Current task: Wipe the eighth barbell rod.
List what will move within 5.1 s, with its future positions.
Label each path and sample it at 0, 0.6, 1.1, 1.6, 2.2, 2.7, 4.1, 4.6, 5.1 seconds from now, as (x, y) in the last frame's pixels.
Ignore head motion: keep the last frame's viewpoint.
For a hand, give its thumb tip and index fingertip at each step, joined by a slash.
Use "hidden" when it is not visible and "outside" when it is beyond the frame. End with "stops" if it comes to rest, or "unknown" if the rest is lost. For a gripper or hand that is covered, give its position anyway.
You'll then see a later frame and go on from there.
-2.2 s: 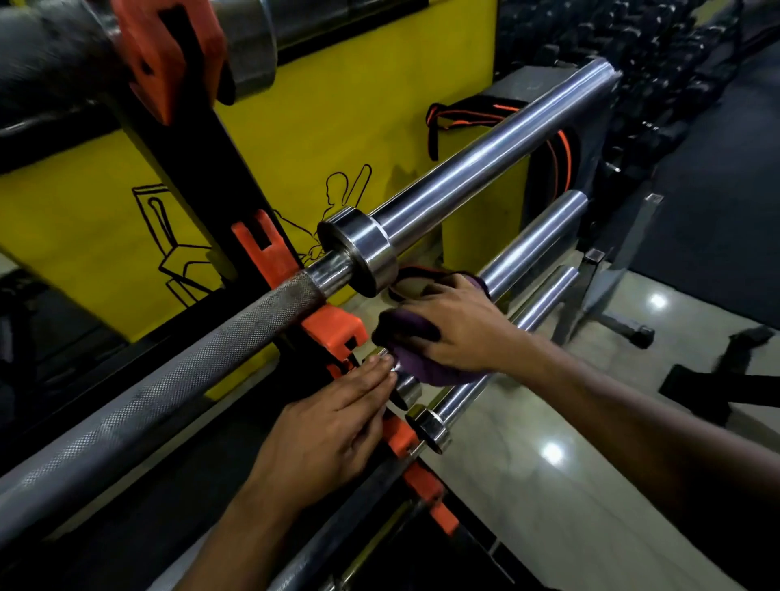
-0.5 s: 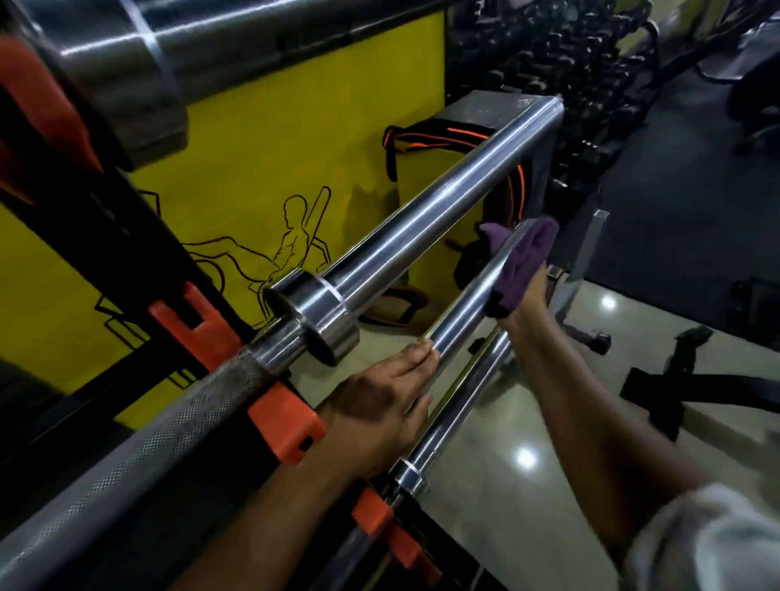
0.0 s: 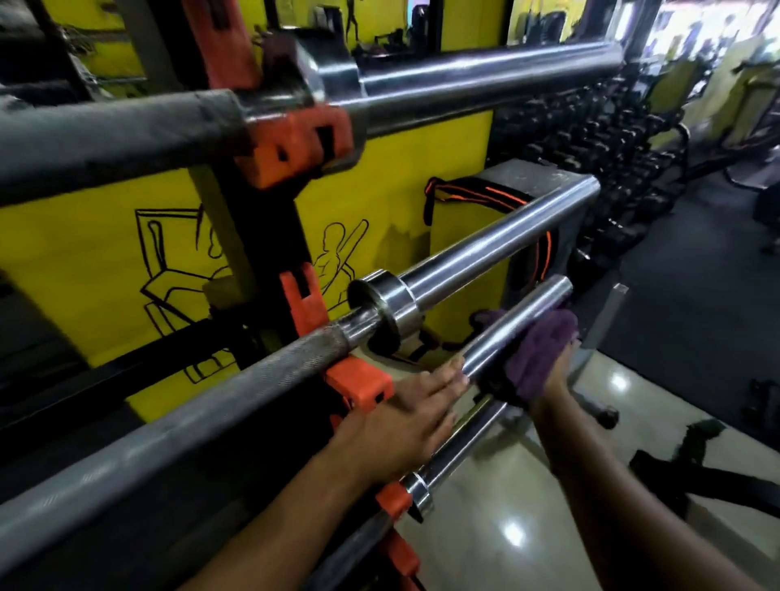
purple cleaning cloth: (507, 342) (462, 381) (472, 371) (498, 354) (427, 475) (419, 441) hidden (461, 519) (386, 561)
left hand: (450, 420)/(458, 384) (371, 472)/(395, 429) (369, 474)/(398, 426) (362, 472)/(398, 426) (362, 474)/(393, 432) (287, 549)/(309, 496) (276, 546)/(297, 497) (275, 553)/(296, 498) outside/(229, 586)

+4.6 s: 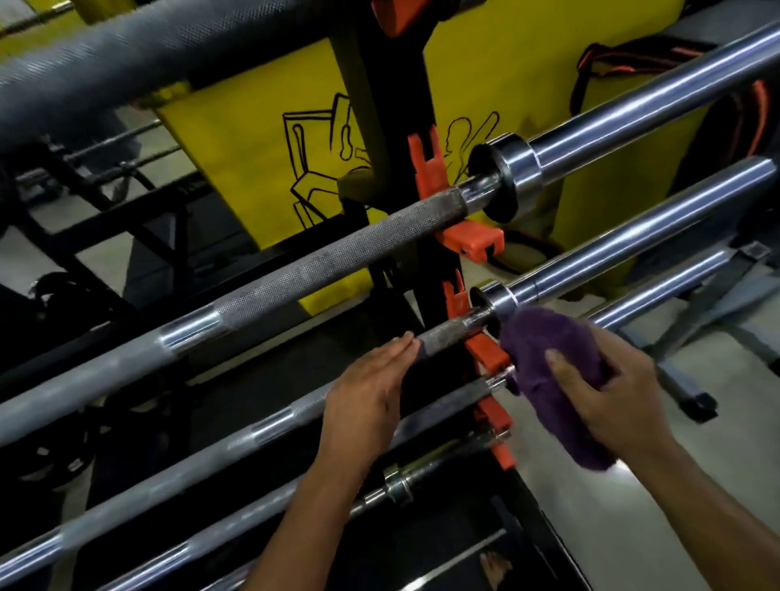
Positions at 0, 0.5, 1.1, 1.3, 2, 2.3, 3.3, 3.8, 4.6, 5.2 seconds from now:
purple cleaning cloth: (555, 375) (482, 397) (296, 413) (360, 383) (314, 406) (413, 357) (415, 446) (393, 423) (364, 392) (337, 494)
left hand: (395, 378)/(411, 342) (343, 428)/(364, 385) (206, 485)/(227, 452) (206, 485)/(226, 452) (208, 482)/(223, 450) (212, 478)/(224, 447) (199, 477)/(220, 445) unknown
right hand: (544, 348)/(558, 330) (456, 349)/(467, 335) (272, 419)/(292, 381) (356, 353)/(389, 341) (291, 392)/(336, 370) (400, 324)/(430, 313) (444, 412)/(434, 402) unknown

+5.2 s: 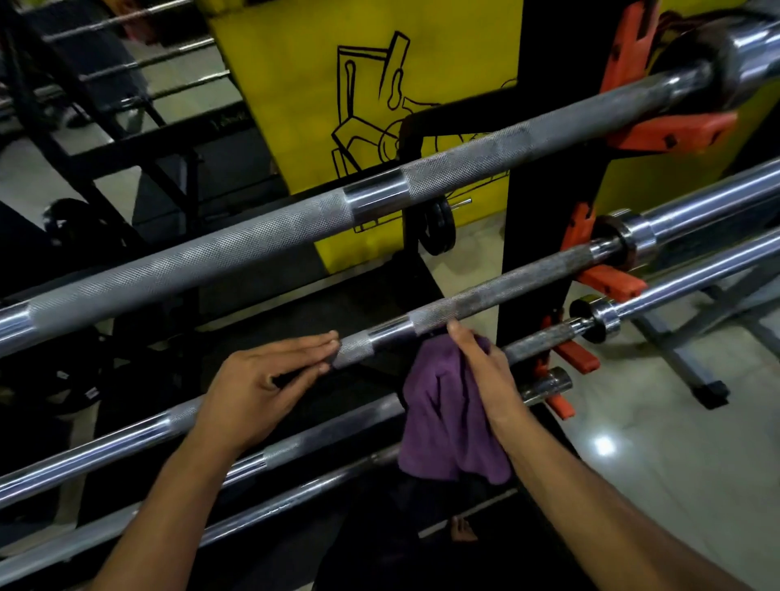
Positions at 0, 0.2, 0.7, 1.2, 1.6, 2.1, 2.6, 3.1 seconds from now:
purple cleaning cloth: (448, 408) (487, 431) (471, 429) (484, 432) (494, 448) (507, 430) (506, 436) (516, 488)
left hand: (324, 365)/(334, 338) (410, 402)/(410, 358) (453, 407)/(464, 385) (454, 414)/(449, 380) (454, 452)/(469, 450) (454, 444)/(453, 434) (482, 455)/(477, 420) (501, 470)/(505, 453)
right hand: (442, 325)/(440, 343) (480, 379)/(477, 359) (495, 402)/(482, 353) (492, 413)/(470, 377) (515, 437)/(495, 416) (516, 446)/(520, 426) (505, 453)/(526, 435) (536, 483)/(523, 467)

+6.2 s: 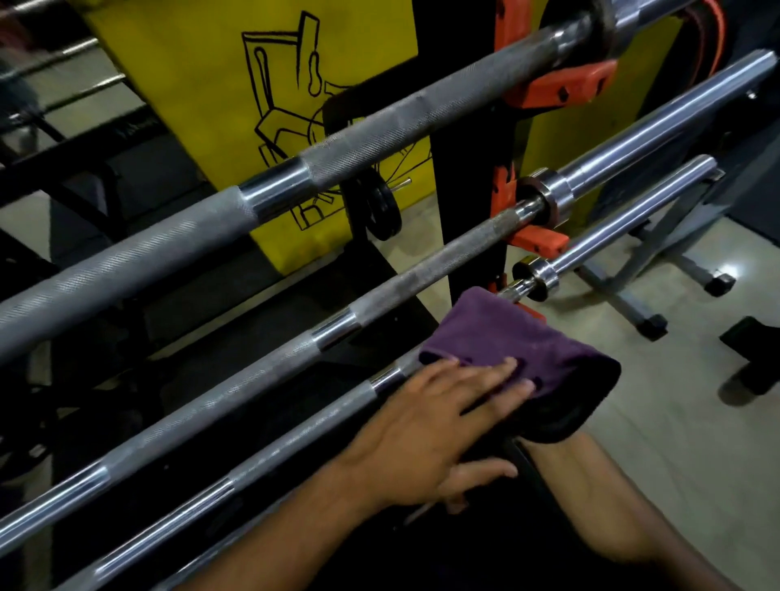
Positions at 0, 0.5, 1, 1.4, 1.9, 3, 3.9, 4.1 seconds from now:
purple cleaning cloth: (518, 359) (462, 319) (420, 288) (331, 349) (297, 371) (155, 467) (242, 534) outside
left hand: (508, 458)/(519, 376) (234, 419)/(272, 367) (199, 429)/(260, 372) (146, 469)/(190, 418) (45, 524)/(80, 463) (12, 544)/(66, 468) (193, 516)/(194, 451) (220, 556)/(243, 497)

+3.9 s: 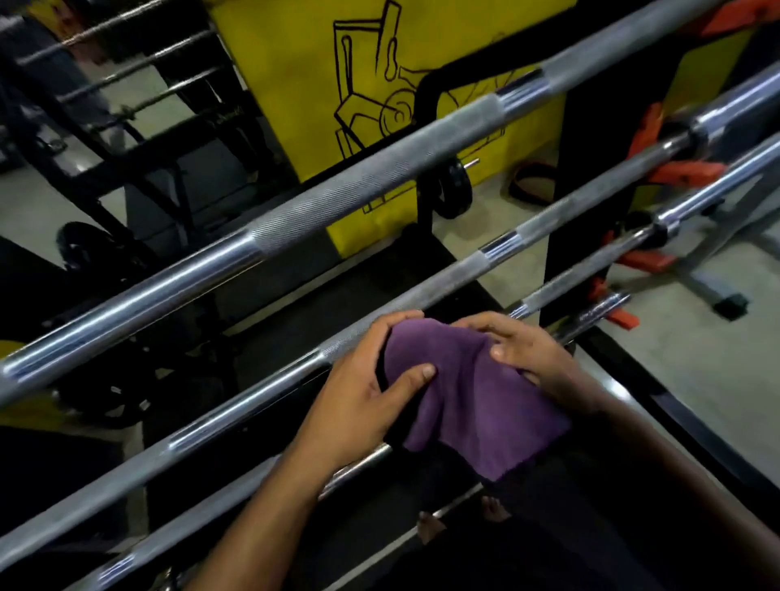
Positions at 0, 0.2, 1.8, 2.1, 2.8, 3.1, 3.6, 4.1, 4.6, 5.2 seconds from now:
purple cleaning cloth: (469, 392) (460, 446) hidden hidden (325, 392) (311, 445) (278, 405) (272, 399) (228, 424) (287, 413)
left hand: (435, 372)/(430, 323) (465, 401)/(474, 359) (167, 464)/(202, 420) (157, 470)/(197, 422) (190, 450)/(215, 402) (172, 460)/(207, 399) (102, 515)/(130, 444) (96, 505)/(121, 450) (80, 513)/(120, 453) (65, 532)/(91, 482)
right hand: (480, 363)/(454, 338) (470, 465)/(431, 407) unknown

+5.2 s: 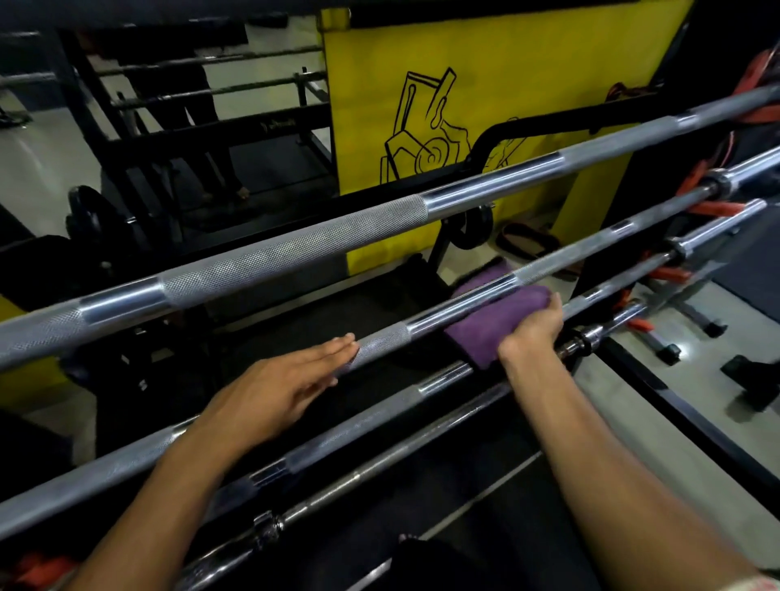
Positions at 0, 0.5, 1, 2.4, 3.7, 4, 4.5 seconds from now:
purple cleaning cloth: (494, 317) (473, 300) (478, 325) (349, 379) (335, 387) (174, 468) (207, 450)
left hand: (335, 381)/(359, 341) (329, 380)/(358, 345) (332, 378)/(357, 342) (29, 481)/outside (38, 477)/outside (34, 489)/outside outside
right hand: (546, 294)/(523, 287) (526, 285)/(506, 269) (520, 285)/(494, 281) (342, 398)/(310, 345) (334, 394)/(280, 349) (175, 466)/(127, 415) (194, 465)/(132, 413)

